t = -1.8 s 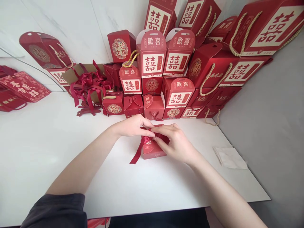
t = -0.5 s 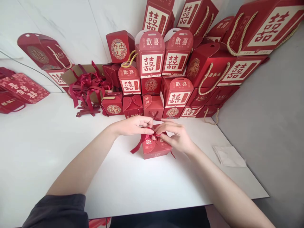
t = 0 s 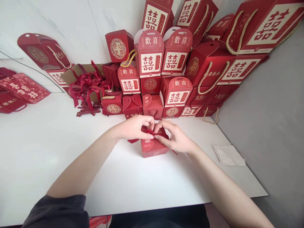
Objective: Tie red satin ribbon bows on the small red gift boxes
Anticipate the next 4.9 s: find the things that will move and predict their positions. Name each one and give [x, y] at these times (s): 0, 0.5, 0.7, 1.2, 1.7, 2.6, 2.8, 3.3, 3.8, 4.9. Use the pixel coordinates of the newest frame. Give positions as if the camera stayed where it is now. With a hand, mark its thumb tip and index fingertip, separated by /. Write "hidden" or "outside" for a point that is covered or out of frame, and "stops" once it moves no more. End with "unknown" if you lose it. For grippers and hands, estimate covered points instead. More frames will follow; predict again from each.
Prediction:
red satin ribbon: [154, 134] [155, 134] [157, 136] [160, 141] [155, 137] [153, 140] [152, 140] [151, 139] [152, 141] [150, 142]
left hand: [154, 137]/[150, 131] [151, 133]/[153, 135] [151, 133]/[152, 137] [153, 136]/[152, 142] [153, 138]/[147, 138] [141, 141]/[146, 144] [139, 139]/[147, 141] [144, 134]/[141, 137] [149, 147]/[139, 143] [146, 144]/[135, 139]
right hand: [157, 136]/[156, 135] [158, 134]/[159, 136] [158, 130]/[156, 133] [155, 135]/[154, 137] [157, 135]/[156, 138] [161, 135]/[163, 136] [160, 136]/[163, 139] [160, 137]/[163, 140] [158, 142]/[162, 143] [164, 135]/[163, 138]

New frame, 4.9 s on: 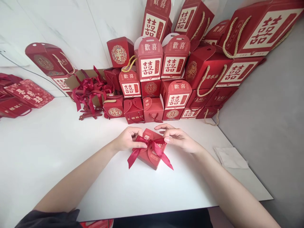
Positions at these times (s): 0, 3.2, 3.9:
red satin ribbon: [151, 144] [143, 157] [155, 139]
left hand: [147, 147]/[137, 142] [151, 134]/[141, 139] [154, 137]/[149, 140]
right hand: [165, 138]/[165, 141] [155, 161]/[138, 155] [143, 185]/[140, 185]

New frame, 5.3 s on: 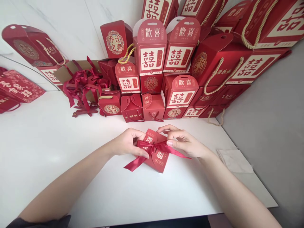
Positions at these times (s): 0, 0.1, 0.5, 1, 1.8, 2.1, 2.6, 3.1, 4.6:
left hand: [150, 158]/[139, 150] [149, 151]/[138, 148] [150, 139]/[132, 144] [149, 138]/[134, 141] [154, 155]/[141, 146] [151, 156]/[142, 148] [147, 158]/[145, 148] [148, 140]/[136, 145] [152, 156]/[139, 147]
right hand: [166, 142]/[173, 149] [169, 139]/[169, 143] [172, 143]/[179, 159] [173, 162]/[184, 165] [163, 146]/[167, 151] [166, 145]/[170, 153] [166, 145]/[171, 152] [170, 136]/[170, 141] [168, 146]/[171, 148]

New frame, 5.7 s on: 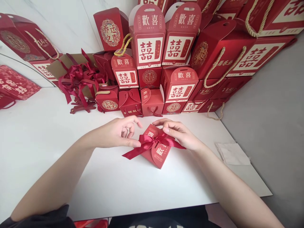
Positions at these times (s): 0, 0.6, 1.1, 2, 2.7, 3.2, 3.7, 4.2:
small red gift box with rounded flaps: [155, 146] [154, 147] [150, 139] [150, 152] [152, 153] [149, 144] stops
red satin ribbon: [155, 141] [155, 140] [153, 136] [150, 145] [151, 145] [148, 139] [147, 137] [148, 136]
left hand: [139, 148]/[142, 135] [136, 146]/[137, 137] [146, 132]/[136, 140] [150, 155]/[147, 144] [149, 155]/[134, 145] [147, 150]/[128, 139] [139, 145]/[130, 137] [144, 133]/[127, 136]
right hand: [163, 129]/[166, 138] [174, 122]/[170, 119] [148, 164]/[139, 159] [168, 134]/[162, 132] [160, 140]/[163, 144] [161, 136]/[164, 143] [164, 132]/[163, 136] [166, 148]/[175, 160]

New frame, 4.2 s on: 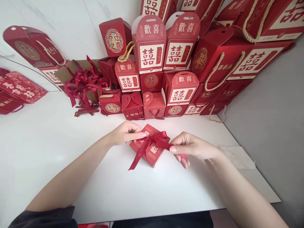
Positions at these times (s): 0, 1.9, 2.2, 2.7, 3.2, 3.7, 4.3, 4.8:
small red gift box with rounded flaps: [150, 146] [19, 113] stops
red satin ribbon: [151, 139] outside stops
red gift box with white double-happiness panel: [181, 89] [181, 89] [181, 89] [180, 88] [177, 89] [190, 81] [160, 149] [161, 145]
left hand: [146, 135]/[130, 138] [94, 102]/[95, 100] [133, 114]/[129, 94] [134, 114]/[132, 95] [139, 121]/[141, 112] [140, 123]/[142, 116] [158, 157]/[163, 155] [158, 163]/[162, 161]
right hand: [168, 150]/[178, 162] [167, 150]/[170, 153] [167, 148]/[170, 152] [182, 100]/[178, 87] [185, 94]/[184, 70] [211, 73]/[210, 69] [168, 147]/[166, 148] [166, 141]/[158, 140]

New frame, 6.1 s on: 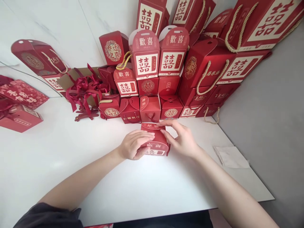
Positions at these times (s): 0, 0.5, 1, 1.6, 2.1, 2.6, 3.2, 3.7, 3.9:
red satin ribbon: hidden hidden [87, 113] [60, 110] [126, 156] [144, 136] [207, 144] [188, 178] [183, 179]
left hand: [148, 148]/[153, 142] [149, 130]/[154, 119] [94, 104]/[88, 108] [56, 90]/[67, 92] [142, 122]/[144, 115] [153, 132]/[152, 137] [164, 218]/outside [152, 136]/[149, 122] [151, 135]/[151, 123]
right hand: [164, 131]/[160, 125] [159, 134]/[156, 126] [163, 130]/[160, 125] [161, 122]/[155, 121] [149, 106]/[152, 99] [159, 97]/[153, 104] [278, 47]/[263, 53] [180, 114]/[177, 135] [161, 139]/[159, 157]

